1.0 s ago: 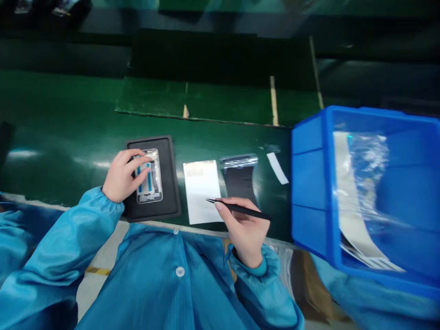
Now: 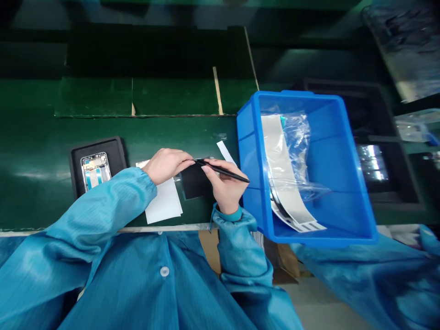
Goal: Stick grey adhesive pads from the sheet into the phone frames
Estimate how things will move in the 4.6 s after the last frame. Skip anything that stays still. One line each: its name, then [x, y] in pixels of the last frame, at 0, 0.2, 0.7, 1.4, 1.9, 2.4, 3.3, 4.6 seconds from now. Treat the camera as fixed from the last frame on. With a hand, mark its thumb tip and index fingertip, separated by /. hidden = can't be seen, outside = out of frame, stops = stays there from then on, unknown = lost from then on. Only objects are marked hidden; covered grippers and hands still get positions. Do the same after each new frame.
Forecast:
black tweezers: [222, 171] [220, 171] [219, 172] [145, 164] [110, 160] stops
left hand: [192, 162]/[191, 162] [193, 163]/[191, 164] [191, 164]/[189, 165] [87, 165]/[90, 157] [89, 178]/[90, 166] [89, 177]/[93, 166] [90, 178]/[96, 169] [93, 180]/[100, 168]
right hand: [203, 167]/[209, 163] [202, 168]/[207, 163] [200, 168]/[205, 164] [128, 165]/[136, 163] [95, 163]/[101, 162] stops

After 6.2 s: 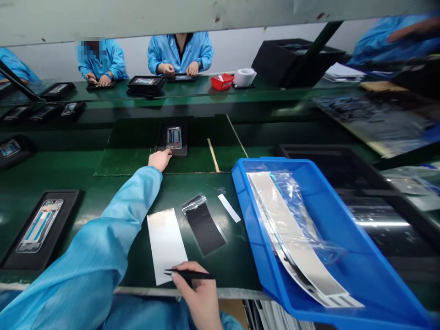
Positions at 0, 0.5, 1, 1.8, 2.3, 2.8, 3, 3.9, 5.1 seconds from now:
black tweezers: [189, 274] [191, 274] [190, 246] [181, 219] [177, 219] [177, 219] [180, 218] [153, 240] [141, 229]
black tray with phone frame: [173, 138] [121, 167] [117, 242] [115, 236] stops
small grey adhesive pad: hidden hidden hidden hidden hidden hidden hidden [131, 244] [122, 234]
left hand: [170, 157]/[170, 153] [96, 179]/[90, 172] [119, 203]/[123, 197] [162, 233]/[160, 218] [162, 234]/[161, 217] [162, 234]/[161, 216] [162, 234]/[160, 213] [126, 238]/[129, 233] [111, 276]/[115, 273]
right hand: [174, 272]/[176, 270] [175, 275]/[177, 271] [175, 245]/[176, 241] [169, 220]/[171, 216] [167, 220]/[168, 217] [167, 219]/[168, 217] [168, 219]/[170, 217] [138, 241]/[143, 238] [127, 232]/[133, 229]

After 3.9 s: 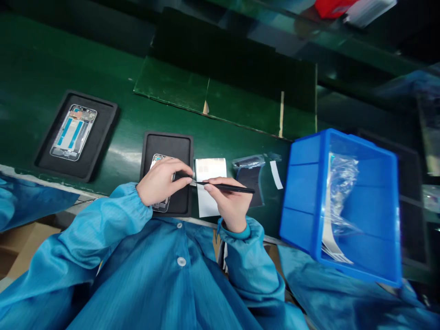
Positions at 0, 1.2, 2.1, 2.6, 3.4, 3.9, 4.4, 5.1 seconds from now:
black tweezers: [225, 187] [199, 172] [186, 170] [186, 170] [185, 170] [184, 170] [192, 181] [192, 180]
small grey adhesive pad: [193, 183] [172, 171] [162, 169] [162, 168] [163, 168] [162, 169] hidden hidden
left hand: [187, 177]/[190, 173] [159, 204]/[162, 202] [153, 179]/[154, 170] [153, 180]/[155, 170] [152, 180]/[155, 170] [155, 181]/[161, 169] [155, 180]/[165, 169] [156, 192]/[161, 176]
right hand: [204, 184]/[208, 182] [180, 170]/[185, 169] [169, 168]/[171, 169] [168, 168]/[170, 168] [168, 168]/[170, 169] [168, 168]/[170, 168] [176, 176]/[179, 174] [178, 176]/[180, 174]

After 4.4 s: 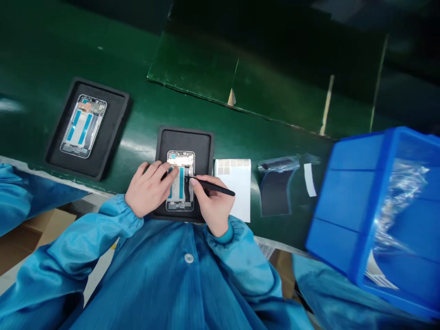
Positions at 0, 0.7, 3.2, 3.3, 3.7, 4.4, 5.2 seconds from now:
black tweezers: [211, 186] [212, 185] hidden hidden hidden [286, 224] [257, 174]
black tray with yellow-tabbed phone frame: hidden [298, 45] [332, 25] [326, 20] [250, 34] [185, 188] [182, 184]
left hand: [169, 182]/[180, 170] [170, 194]/[175, 177] [268, 63]/[262, 55] [265, 51]/[258, 42] [212, 19]/[196, 19] [202, 143]/[212, 139] [223, 179]/[228, 163]

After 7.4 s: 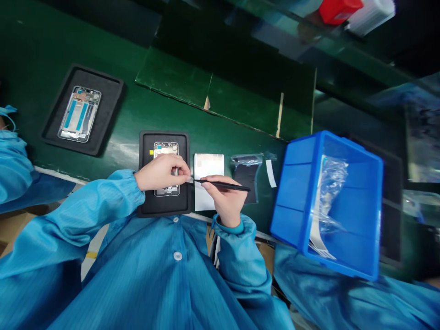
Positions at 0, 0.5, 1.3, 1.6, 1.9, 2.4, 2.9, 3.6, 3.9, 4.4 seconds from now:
black tweezers: [222, 185] [215, 179] [188, 156] stops
small grey adhesive pad: [190, 180] [184, 175] [163, 156] stops
left hand: [188, 177]/[187, 179] [164, 192]/[165, 180] [154, 168]/[155, 161] stops
right hand: [201, 182]/[205, 179] [196, 176]/[200, 174] [170, 156]/[175, 156] stops

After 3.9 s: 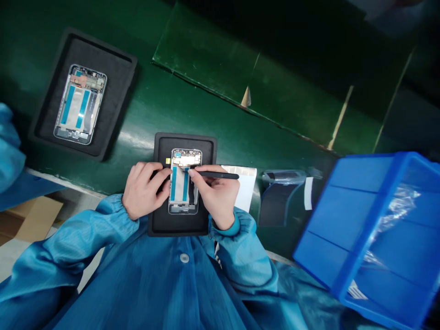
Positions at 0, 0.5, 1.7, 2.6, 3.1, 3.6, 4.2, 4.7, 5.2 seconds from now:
black tweezers: [213, 173] [212, 174] [215, 197] [292, 241] [325, 257] [368, 255] [362, 252] [367, 250] [287, 199]
left hand: [168, 181]/[170, 171] [168, 182]/[171, 172] [172, 190]/[181, 175] [245, 196]/[258, 183] [294, 186]/[302, 178] [313, 209]/[307, 207] [311, 211]/[306, 210] [307, 201]/[302, 199] [225, 154]/[232, 145]
right hand: [190, 170]/[194, 169] [190, 171]/[194, 169] [194, 191]/[199, 188] [269, 227]/[275, 225] [304, 238]/[310, 236] [345, 235]/[350, 234] [340, 232]/[347, 232] [346, 229]/[349, 229] [268, 190]/[266, 188]

